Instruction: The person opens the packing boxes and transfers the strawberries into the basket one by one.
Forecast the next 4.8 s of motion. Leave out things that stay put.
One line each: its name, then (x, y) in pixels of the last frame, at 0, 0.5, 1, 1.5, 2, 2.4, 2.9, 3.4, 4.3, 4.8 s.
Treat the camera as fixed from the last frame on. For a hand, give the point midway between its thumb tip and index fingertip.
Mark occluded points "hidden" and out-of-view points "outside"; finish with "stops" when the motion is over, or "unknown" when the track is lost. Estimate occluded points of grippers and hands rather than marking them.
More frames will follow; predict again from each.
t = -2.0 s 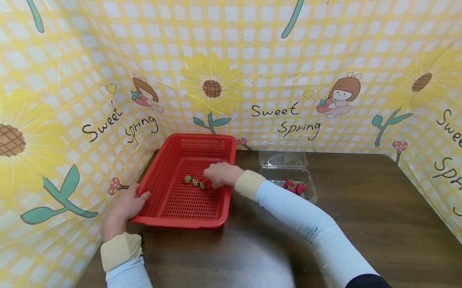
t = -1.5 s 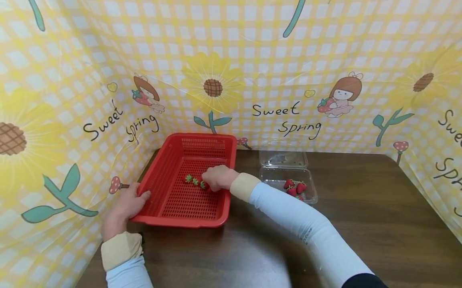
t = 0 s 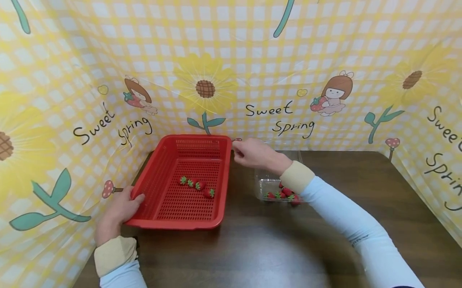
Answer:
red strawberry with green leaves: (282, 186) (282, 186) (282, 186) (283, 183) (282, 181) (275, 170) (241, 153) (208, 149) hidden hidden
right hand: (230, 155) (262, 162) (276, 179) (279, 182) (276, 181) (268, 171) (235, 157) (201, 150) (169, 173) (169, 185)

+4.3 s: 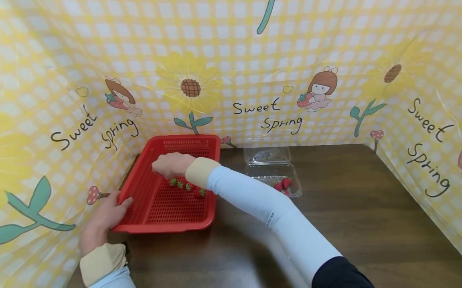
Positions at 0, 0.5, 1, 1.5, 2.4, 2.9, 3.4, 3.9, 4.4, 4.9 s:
red strawberry with green leaves: (279, 186) (279, 186) (279, 186) (279, 186) (279, 186) (279, 186) (278, 187) (277, 188) (277, 186) (263, 164)
right hand: (157, 175) (157, 187) (161, 190) (157, 172) (211, 149) (247, 165) (264, 181) (269, 185) (266, 182) (252, 166)

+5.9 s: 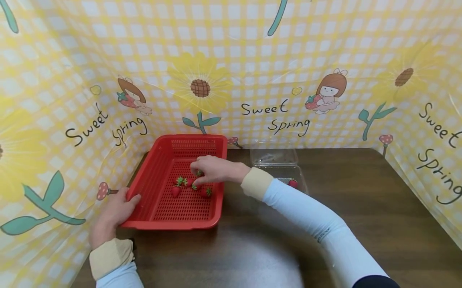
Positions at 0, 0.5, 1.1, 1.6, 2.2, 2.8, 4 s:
red strawberry with green leaves: (199, 173) (187, 184) (184, 189) (184, 190) (184, 196) stops
right hand: (189, 181) (180, 191) (178, 194) (179, 192) (190, 165) (227, 153) (267, 187)

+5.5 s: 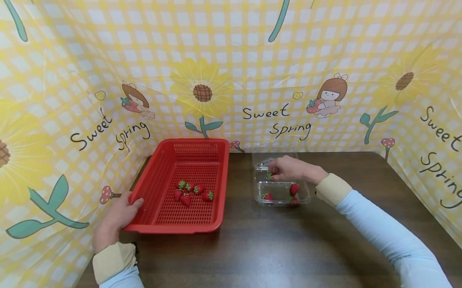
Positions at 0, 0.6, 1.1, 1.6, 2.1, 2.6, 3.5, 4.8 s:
red strawberry with green leaves: (273, 172) (250, 166) (224, 167) (199, 184) (192, 193) (194, 199) stops
right hand: (263, 178) (241, 167) (215, 170) (191, 186) (185, 196) (184, 202) (185, 189) (243, 168)

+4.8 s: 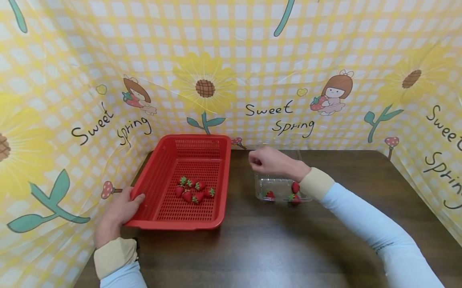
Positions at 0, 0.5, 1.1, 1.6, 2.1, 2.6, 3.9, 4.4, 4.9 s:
red strawberry with green leaves: (270, 194) (270, 194) (269, 193) (269, 187) (263, 171) (241, 158) (168, 181) (170, 187) (173, 193)
right hand: (245, 165) (258, 184) (259, 194) (260, 189) (254, 173) (232, 162) (161, 188) (163, 199) (166, 201)

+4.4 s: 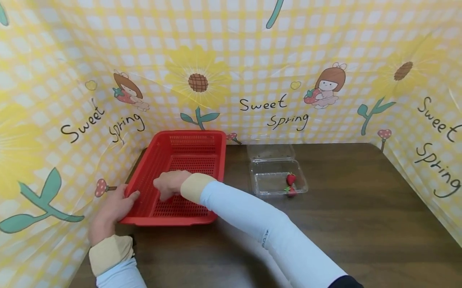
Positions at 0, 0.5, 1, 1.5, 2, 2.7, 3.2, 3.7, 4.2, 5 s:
red strawberry with green leaves: (165, 184) (167, 190) (170, 196) (173, 202) stops
red strawberry with green leaves: (291, 179) (291, 179) (291, 179) (291, 179) (291, 179) (291, 179) (291, 179) (289, 180) (287, 181) (277, 170)
right hand: (158, 196) (161, 198) (164, 191) (172, 165) (207, 140) (255, 141) (273, 164) (277, 174) (278, 177) (269, 168)

